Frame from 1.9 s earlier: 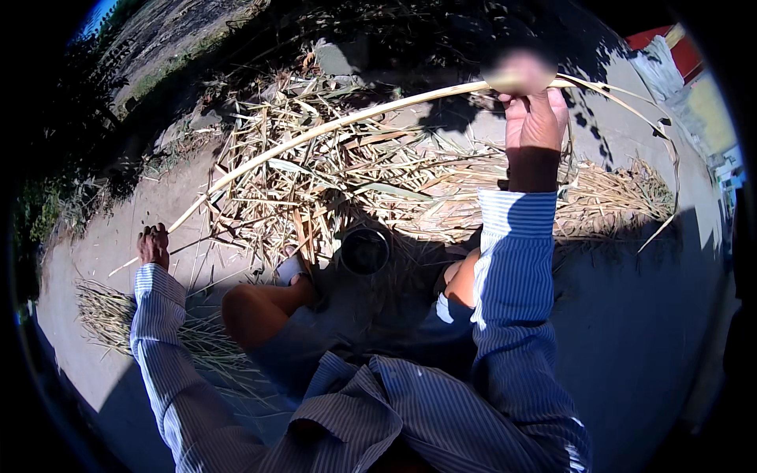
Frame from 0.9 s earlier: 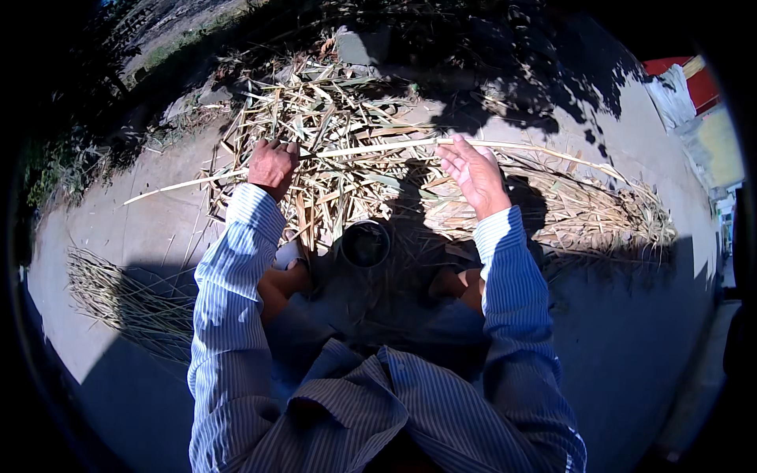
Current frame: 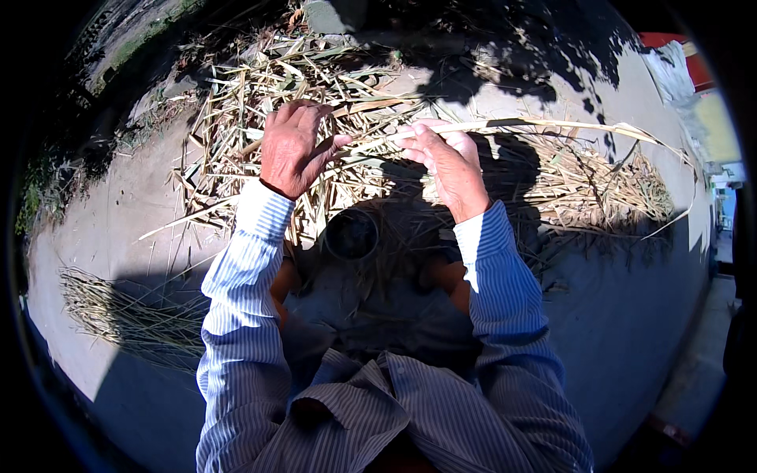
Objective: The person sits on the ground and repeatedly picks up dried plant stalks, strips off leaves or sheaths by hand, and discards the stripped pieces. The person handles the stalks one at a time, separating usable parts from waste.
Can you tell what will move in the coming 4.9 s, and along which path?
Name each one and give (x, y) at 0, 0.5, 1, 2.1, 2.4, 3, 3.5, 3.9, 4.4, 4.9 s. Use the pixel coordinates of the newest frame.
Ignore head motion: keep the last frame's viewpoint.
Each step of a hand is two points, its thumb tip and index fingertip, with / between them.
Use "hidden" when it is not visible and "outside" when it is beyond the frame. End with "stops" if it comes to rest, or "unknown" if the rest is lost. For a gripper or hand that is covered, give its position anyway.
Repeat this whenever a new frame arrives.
long pale dried stalk: (331, 150) (300, 133) (328, 133) (339, 144) (340, 142) (325, 141) (337, 140) (337, 139) (338, 147) (338, 154)
broad dried leaf: hidden hidden (502, 99) (507, 118) (508, 133) (484, 105) (325, 55) hidden hidden hidden
narrow dried leaf: hidden hidden hidden hidden hidden hidden (516, 119) (507, 93) (520, 98) (437, 16)
left hand: (341, 138)/(326, 113) (273, 146)/(268, 140) (340, 136)/(333, 140) (357, 147)/(355, 144) (350, 140)/(344, 141) (353, 144)/(345, 136) (347, 130)/(332, 120) (326, 129)/(320, 122) (361, 107)/(358, 110) (346, 104)/(341, 105)
right hand: (422, 126)/(413, 124) (481, 108)/(474, 110) (464, 112)/(449, 112) (433, 123)/(419, 122) (431, 127)/(418, 124) (449, 107)/(442, 110) (433, 114)/(421, 116) (465, 107)/(455, 101) (443, 120)/(435, 115) (434, 126)/(429, 122)

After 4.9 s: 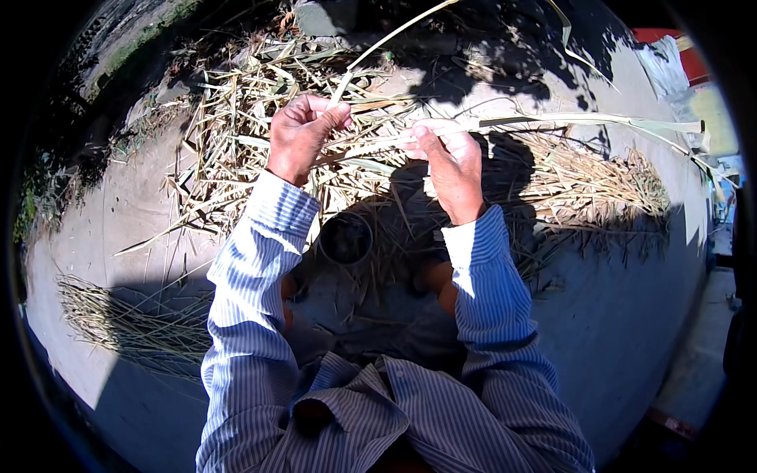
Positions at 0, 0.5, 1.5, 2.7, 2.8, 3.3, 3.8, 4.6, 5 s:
long pale dried stalk: (328, 157) (322, 150) (305, 123) (257, 167) (268, 164) (269, 178) (261, 180) (267, 154) (273, 158)
pale green leafy stalk top: (568, 118) (565, 118) (580, 133) (531, 104) (518, 88) (444, 61) hidden hidden hidden
left hand: (334, 106)/(329, 108) (356, 150)/(347, 144) (294, 139)/(287, 134) (319, 111)/(315, 117) (343, 133)/(334, 134) (346, 167)/(334, 167) (337, 167)/(322, 161) (311, 141)/(304, 139) (332, 138)/(318, 137)
right hand: (425, 127)/(419, 123) (436, 118)/(431, 114) (496, 114)/(486, 112) (419, 126)/(412, 132) (403, 139)/(398, 141) (385, 140)/(386, 149) (368, 132)/(376, 109) (400, 108)/(387, 98) (394, 108)/(390, 111)

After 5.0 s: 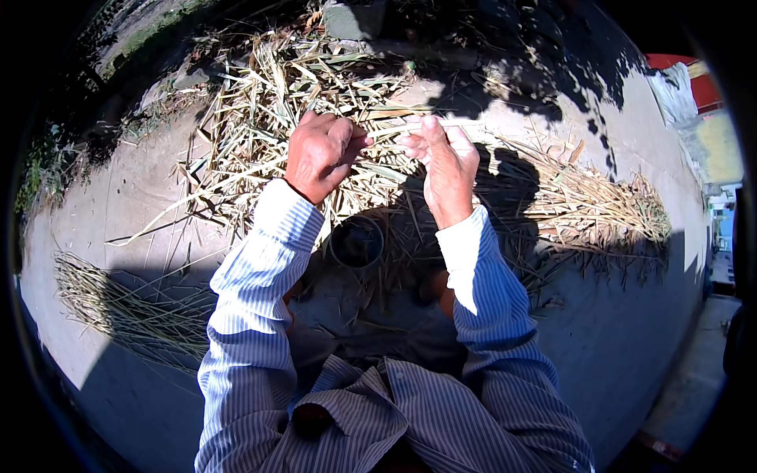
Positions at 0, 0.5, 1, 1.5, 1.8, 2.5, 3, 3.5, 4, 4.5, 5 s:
long pale dried stalk: (305, 154) (306, 145) (313, 153) (308, 161) (306, 163) (298, 146) (234, 167) (163, 251) (130, 351) hidden hidden
left hand: (366, 141)/(353, 139) (359, 136)/(348, 135) (372, 146)/(364, 143) (366, 154)/(354, 155) (374, 154)/(360, 147) (335, 142)/(322, 140) (268, 156)/(263, 148) (175, 243)/(168, 245) (154, 341)/(149, 338) (206, 280)/(200, 279) (361, 238)/(358, 232)
right hand: (431, 120)/(423, 121) (451, 120)/(444, 127) (437, 128)/(428, 125) (427, 142)/(414, 135) (438, 132)/(425, 134) (496, 125)/(505, 125) (528, 131)/(515, 125) (546, 220)/(540, 213) (253, 403)/(239, 343) (523, 251)/(520, 246) (472, 268)/(471, 267)

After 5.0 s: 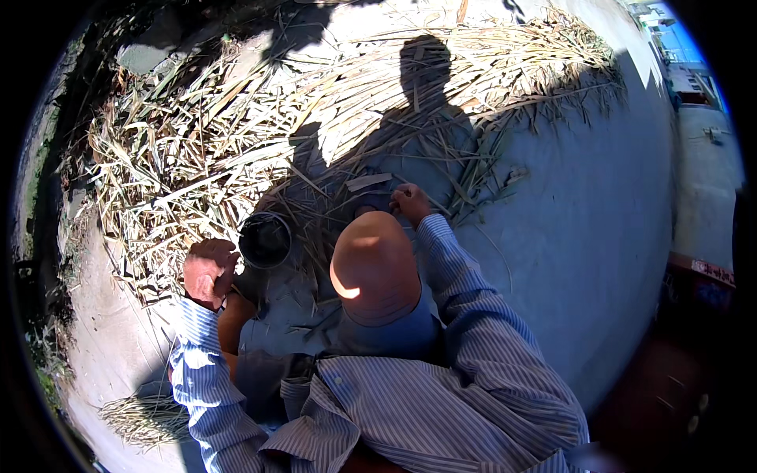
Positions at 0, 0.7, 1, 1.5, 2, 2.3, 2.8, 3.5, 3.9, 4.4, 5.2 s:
dried stalk with ragged leaves: (503, 112) (482, 99) (504, 91) (512, 94) (509, 99) (503, 90) (466, 77) hidden hidden hidden hidden
left hand: (237, 257)/(232, 253) (252, 257)/(246, 246) (254, 258)/(247, 246) (252, 262)/(245, 248) (251, 264)/(244, 248) (252, 271)/(245, 254) (251, 272)/(242, 259) (246, 286)/(238, 257) (247, 287)/(236, 262) (249, 283)/(237, 261) (262, 265)/(250, 249)
right hand: (396, 191)/(396, 189) (390, 128)/(387, 136) (417, 119)/(411, 123) (395, 134)/(395, 133) (398, 134)/(399, 129) (394, 131)/(395, 129) (382, 122)/(391, 124) (335, 101)/(329, 94) (405, 128)/(400, 115) (446, 188)/(462, 201) (442, 171)/(448, 179)

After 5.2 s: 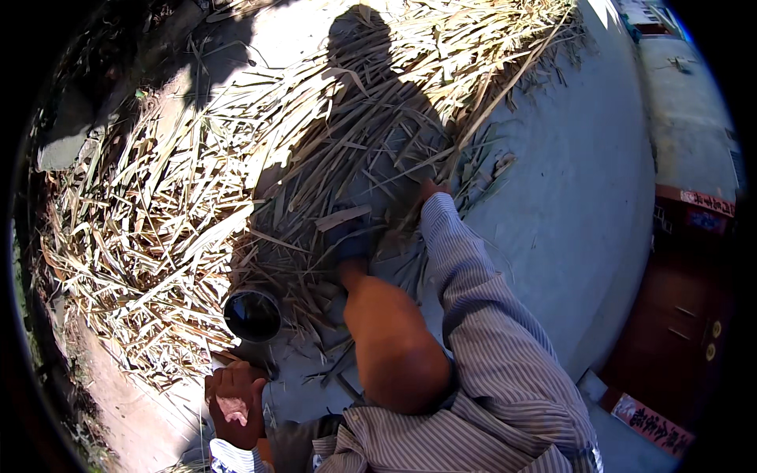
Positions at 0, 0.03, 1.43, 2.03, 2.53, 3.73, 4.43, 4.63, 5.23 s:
bunch of dried stalks and leaves: (473, 128) (475, 129) (419, 108) (489, 128) (485, 114) (464, 116) hidden hidden hidden
long tan dried stalk: hidden hidden hidden hidden hidden hidden (489, 74) (445, 88) (463, 163)
left hand: (265, 383)/(246, 367) (265, 383)/(247, 367) (269, 378)/(252, 363) (263, 387)/(248, 372) (263, 388)/(246, 368) (268, 394)/(250, 381) (263, 385)/(250, 374) (229, 367)/(202, 354) (231, 395)/(219, 391)
right hand: (426, 179)/(433, 185) (430, 176)/(435, 181) (367, 138)/(379, 143) (488, 116)/(478, 112) (471, 106)/(469, 105) (442, 125)/(449, 133) (433, 92)/(436, 96) (373, 123)/(362, 131) (213, 300)/(209, 294)

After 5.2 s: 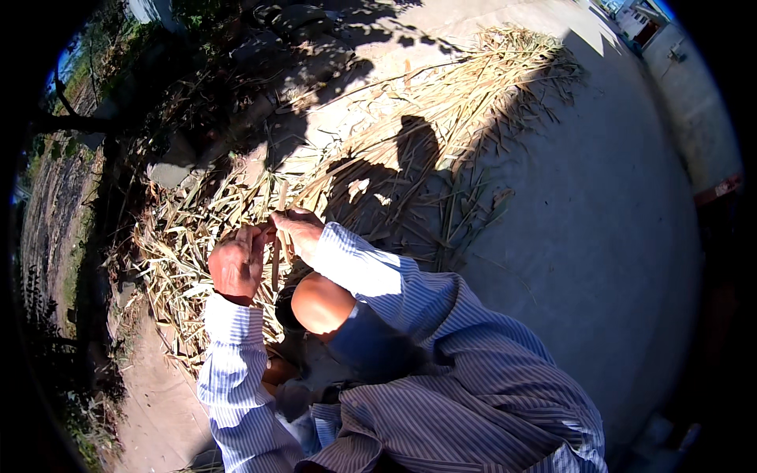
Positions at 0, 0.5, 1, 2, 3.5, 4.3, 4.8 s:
long tan dried stalk: (378, 148) (384, 138) (312, 194) (249, 261) (258, 253) (265, 237) (176, 187)
left hand: (266, 236)/(262, 233) (267, 237)/(258, 244) (118, 362)/(119, 360) (212, 295)/(210, 302) (191, 277)/(171, 273) (93, 439)/(90, 436) (149, 467)/(152, 469)
right hand: (275, 214)/(273, 220) (398, 175)/(394, 180) (342, 169)/(338, 176) (263, 236)/(260, 240) (256, 244)/(253, 246) (343, 170)/(339, 170) outside

